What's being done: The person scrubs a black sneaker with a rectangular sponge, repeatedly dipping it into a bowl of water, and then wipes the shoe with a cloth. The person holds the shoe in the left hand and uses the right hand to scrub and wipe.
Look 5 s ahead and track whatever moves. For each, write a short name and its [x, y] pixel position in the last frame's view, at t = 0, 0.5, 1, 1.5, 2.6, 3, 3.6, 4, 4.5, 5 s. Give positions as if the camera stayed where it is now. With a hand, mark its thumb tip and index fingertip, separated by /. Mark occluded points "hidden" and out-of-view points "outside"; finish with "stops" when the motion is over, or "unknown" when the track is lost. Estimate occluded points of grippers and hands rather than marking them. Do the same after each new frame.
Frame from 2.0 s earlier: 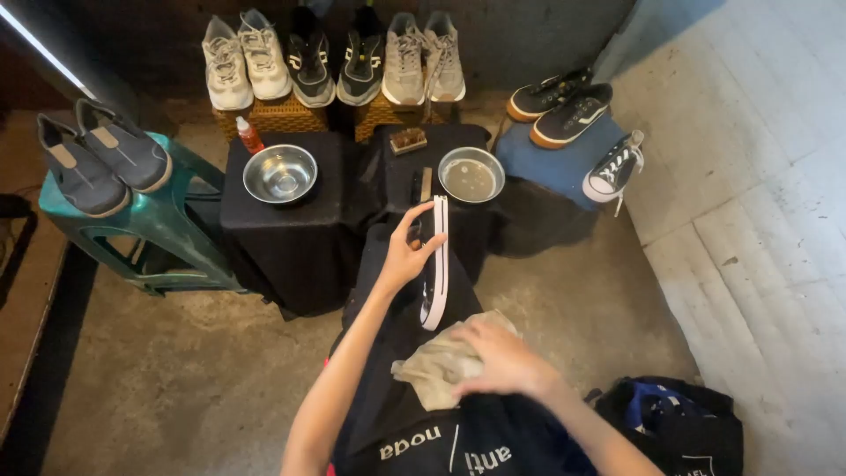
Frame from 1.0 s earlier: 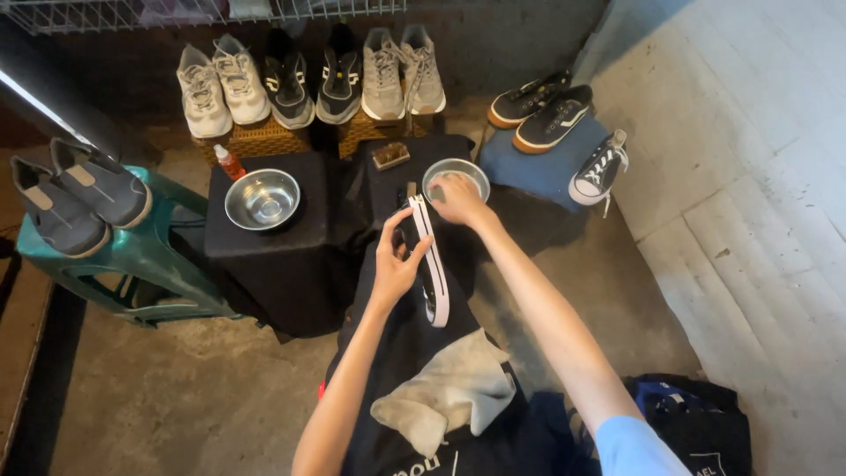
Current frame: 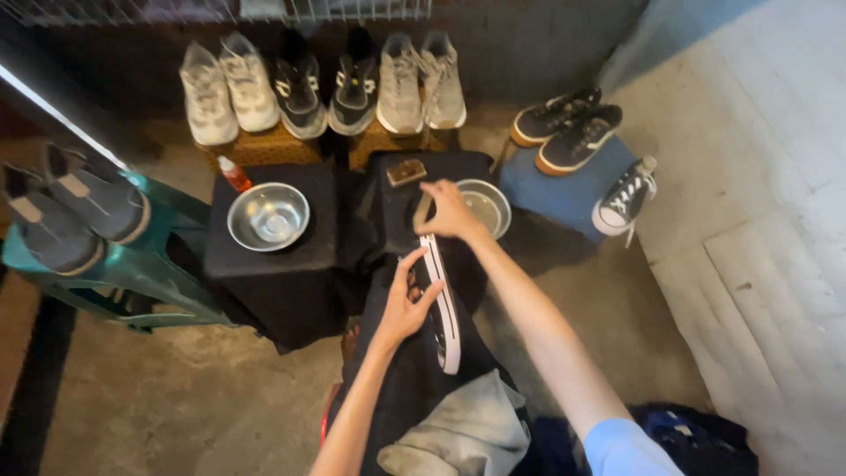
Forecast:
black canvas sneaker with white sole: [439, 304] [445, 306] [446, 302] [449, 302] [456, 307] [457, 309] [457, 310] [461, 307] [463, 295] [470, 305]
rectangular scrubbing sponge: [423, 212] [478, 211] [477, 210] [483, 211] [497, 200] [486, 212] [495, 215] [496, 207] [519, 231] [508, 269]
left hand: [440, 282]/[423, 245] [448, 286]/[434, 247] [446, 287]/[434, 248] [448, 285]/[437, 243] [456, 290]/[444, 242] [459, 291]/[445, 240] [460, 294]/[444, 236] [467, 281]/[453, 231] [475, 282]/[456, 233] [485, 289]/[470, 234]
right hand: [418, 234]/[421, 187] [460, 229]/[483, 191] [457, 223]/[482, 184] [462, 221]/[490, 185] [474, 202]/[516, 173] [465, 221]/[496, 185] [473, 224]/[502, 188] [475, 212]/[508, 182] [500, 253]/[521, 189] [492, 288]/[496, 218]

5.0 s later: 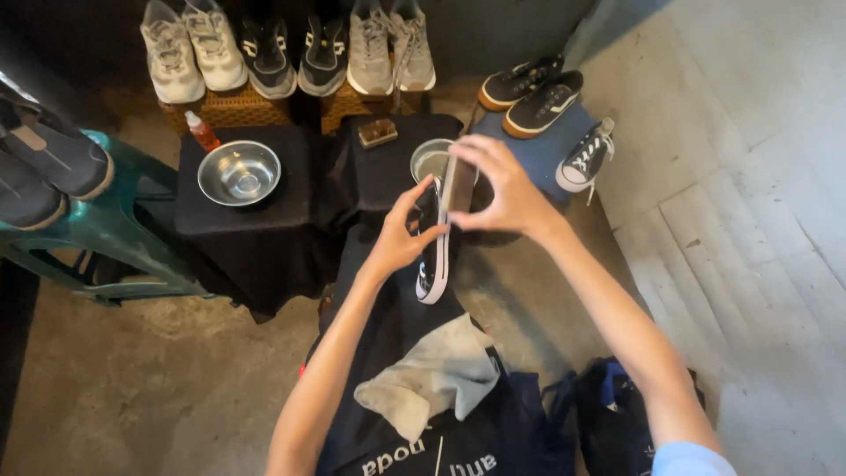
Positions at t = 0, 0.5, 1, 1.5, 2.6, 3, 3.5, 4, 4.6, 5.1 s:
rectangular scrubbing sponge: [457, 184] [450, 206] [449, 216] [467, 177] [465, 190] [447, 230] [458, 193] [459, 201] [452, 205] [450, 236]
right hand: [450, 222]/[452, 152] [451, 241]/[433, 178] [448, 251]/[431, 192] [458, 216]/[460, 143] [454, 231]/[464, 155] [452, 270]/[439, 213] [447, 230]/[452, 154] [451, 241]/[447, 170] [448, 241]/[441, 173] [450, 265]/[429, 204]

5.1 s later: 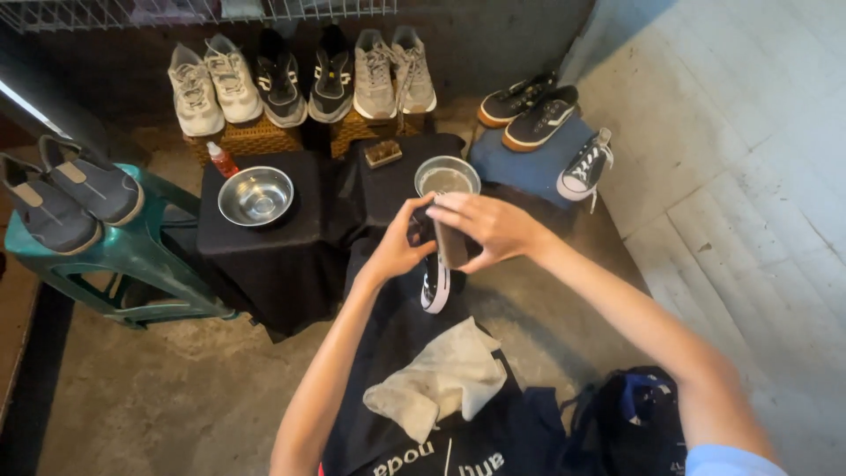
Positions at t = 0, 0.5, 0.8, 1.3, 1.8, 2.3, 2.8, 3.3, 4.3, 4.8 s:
rectangular scrubbing sponge: [451, 242] [449, 213] [452, 226] [451, 241] [463, 193] [457, 186] [458, 192] [460, 195] [463, 207] [456, 214]
left hand: [440, 245]/[434, 196] [443, 248]/[433, 200] [438, 246]/[434, 197] [440, 247]/[435, 199] [455, 257]/[441, 205] [458, 257]/[438, 203] [455, 256]/[435, 197] [455, 255]/[436, 192] [452, 253]/[428, 187] [447, 246]/[427, 182]
right hand: [453, 271]/[429, 213] [437, 245]/[437, 173] [445, 265]/[435, 197] [442, 273]/[436, 218] [457, 224]/[449, 166] [450, 210]/[443, 165] [452, 217]/[435, 172] [452, 219]/[436, 173] [464, 240]/[442, 186] [450, 254]/[443, 181]

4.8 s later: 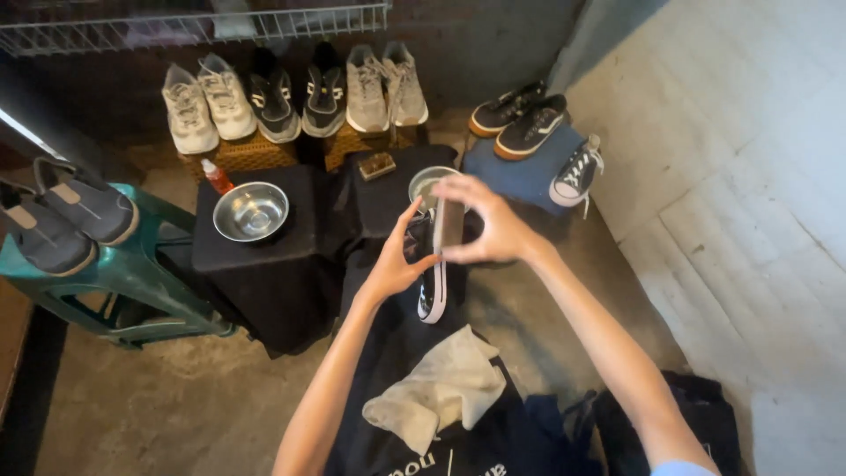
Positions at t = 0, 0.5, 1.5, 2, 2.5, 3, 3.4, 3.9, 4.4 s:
rectangular scrubbing sponge: [448, 225] [446, 237] [444, 264] [442, 243] [445, 256] [440, 240] [441, 245] [441, 220] [431, 221]
right hand: [443, 264]/[434, 193] [449, 266]/[430, 207] [457, 287]/[419, 248] [439, 271]/[431, 218] [456, 282]/[427, 235] [442, 265]/[430, 212] [444, 269]/[426, 218] [441, 256]/[432, 185] [431, 257]/[420, 183]

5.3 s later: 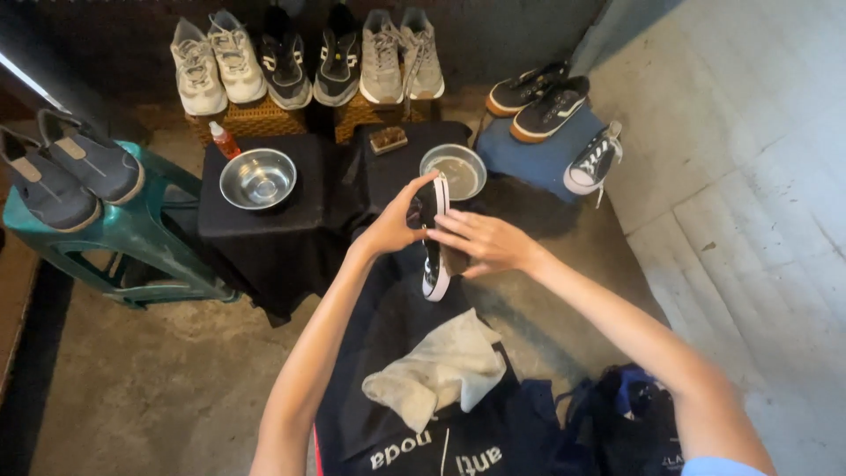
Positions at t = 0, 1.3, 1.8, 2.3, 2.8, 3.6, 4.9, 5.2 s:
rectangular scrubbing sponge: [453, 253] [448, 273] [449, 285] [456, 260] [461, 270] [450, 285] [467, 270] [453, 288]
right hand: [464, 279]/[431, 236] [452, 302]/[425, 248] [450, 313]/[433, 258] [445, 286]/[461, 223] [445, 296]/[464, 236] [439, 316]/[446, 256] [453, 297]/[471, 235] [436, 313]/[460, 253]

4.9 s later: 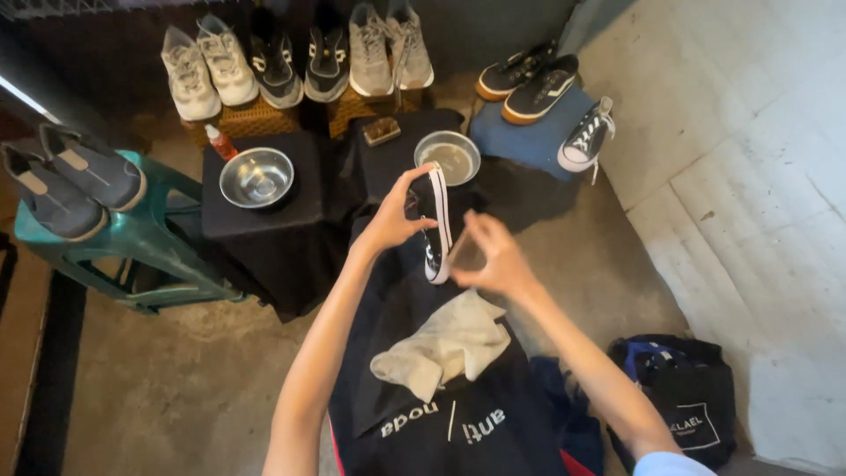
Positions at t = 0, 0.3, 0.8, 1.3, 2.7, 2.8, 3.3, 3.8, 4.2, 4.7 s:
rectangular scrubbing sponge: [465, 250] [453, 268] [463, 258] [476, 233] [458, 235] [451, 259] [460, 249] [465, 252] [478, 242] [450, 269]
right hand: [454, 278]/[467, 216] [437, 293]/[458, 234] [449, 282]/[473, 223] [461, 253]/[490, 201] [444, 261]/[456, 205] [442, 287]/[445, 231] [446, 273]/[465, 218] [449, 272]/[476, 220] [463, 264]/[490, 213] [438, 292]/[442, 243]

